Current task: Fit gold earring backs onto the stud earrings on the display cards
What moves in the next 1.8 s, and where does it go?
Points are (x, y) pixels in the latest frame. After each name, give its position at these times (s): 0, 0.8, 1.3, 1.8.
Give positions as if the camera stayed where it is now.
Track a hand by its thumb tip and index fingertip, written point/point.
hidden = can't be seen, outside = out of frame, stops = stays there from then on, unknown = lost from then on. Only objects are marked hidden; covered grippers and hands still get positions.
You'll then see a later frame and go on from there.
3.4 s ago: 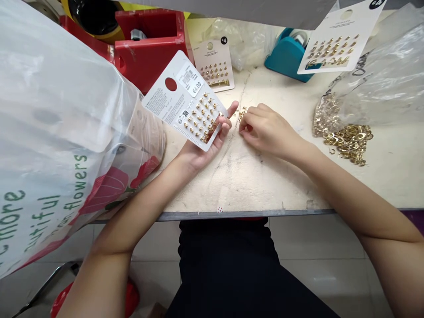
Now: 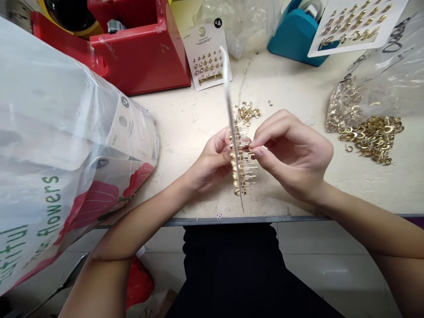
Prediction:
white display card of gold earrings: (233, 137) (257, 122) (249, 127) (223, 158)
small gold earring back: (250, 148) hidden hidden (247, 135)
left hand: (248, 144)/(234, 151) (251, 144)/(230, 149) (246, 139)/(227, 147) (251, 135)/(237, 137)
right hand: (248, 152)/(253, 152) (247, 148)/(251, 149) (242, 145)/(242, 146) (248, 138)/(251, 140)

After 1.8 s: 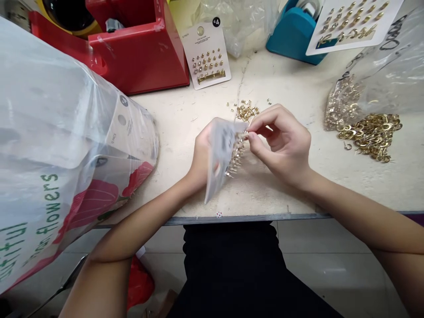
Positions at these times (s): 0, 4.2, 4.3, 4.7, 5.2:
white display card of gold earrings: (222, 156) hidden hidden (231, 164) (236, 168)
right hand: (247, 136)/(250, 138) (244, 137)/(249, 133) (245, 137)/(246, 134) (244, 139)/(243, 134) (248, 138)/(247, 138)

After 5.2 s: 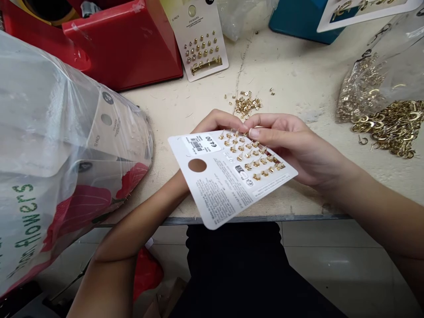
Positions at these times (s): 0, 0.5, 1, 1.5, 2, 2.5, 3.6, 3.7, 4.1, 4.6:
white display card of gold earrings: (231, 172) (237, 183) (232, 173) (230, 173) (228, 174) (232, 174) (224, 156) (224, 156) (225, 159) (236, 179)
small gold earring back: hidden hidden hidden hidden hidden hidden hidden hidden (276, 121) (256, 139)
left hand: (250, 152)/(242, 137) (255, 168)/(250, 147) (250, 154)/(236, 137) unknown
right hand: (244, 137)/(245, 136) (247, 146)/(253, 138) (251, 138)/(246, 126) (245, 135)/(248, 131) (246, 133)/(247, 133) (247, 133)/(247, 139) (308, 109)/(304, 116) (297, 112)/(295, 118) (285, 117)/(288, 122) (258, 145)/(262, 144)

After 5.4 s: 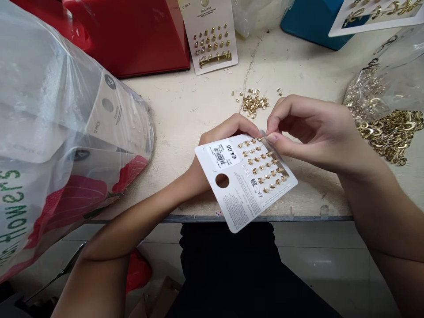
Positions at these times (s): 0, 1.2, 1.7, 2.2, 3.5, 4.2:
white display card of gold earrings: (244, 178) (246, 183) (251, 191) (239, 179) (260, 220) (261, 219)
small gold earring back: (266, 136) (265, 142) (263, 148) hidden hidden hidden
left hand: (273, 151)/(259, 144) (274, 151)/(248, 143) (275, 160)/(247, 146) (268, 152)/(256, 139) (266, 176)/(261, 149) (259, 176)/(255, 154)
right hand: (265, 144)/(271, 139) (270, 148)/(272, 147) (266, 153)/(270, 156) (274, 140)/(271, 135) (285, 150)/(273, 168) (271, 154)/(267, 159)

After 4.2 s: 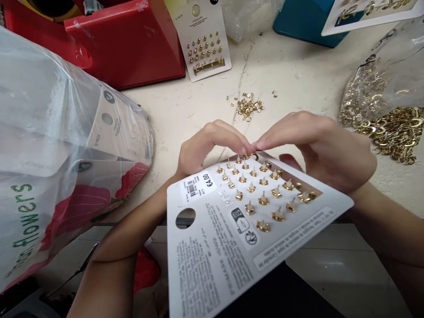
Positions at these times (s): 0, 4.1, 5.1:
white display card of gold earrings: (248, 225) (245, 243) (252, 245)
left hand: (248, 182)/(244, 161) (254, 176)/(243, 178) (253, 174)/(244, 174)
right hand: (260, 161)/(255, 166) (268, 167)/(261, 182) (263, 169)/(252, 179)

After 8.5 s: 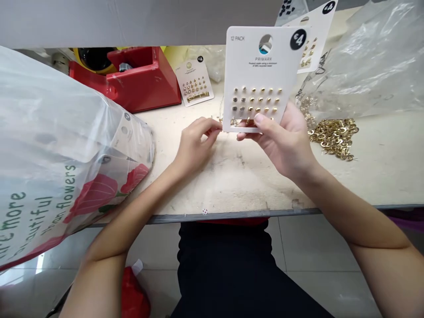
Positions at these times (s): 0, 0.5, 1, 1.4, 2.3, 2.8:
white display card of gold earrings: (260, 79) (243, 106) (247, 108) (236, 115) (240, 109) (244, 111)
left hand: (222, 130)/(226, 130) (222, 140)/(223, 139) (217, 139)/(218, 141) (215, 140)/(217, 142) (215, 140)/(218, 142) (211, 140)/(219, 139)
right hand: (248, 116)/(254, 103) (230, 140)/(240, 127) (225, 153)/(229, 135) (226, 158)/(227, 134) (225, 148)/(227, 130) (230, 139)/(222, 131)

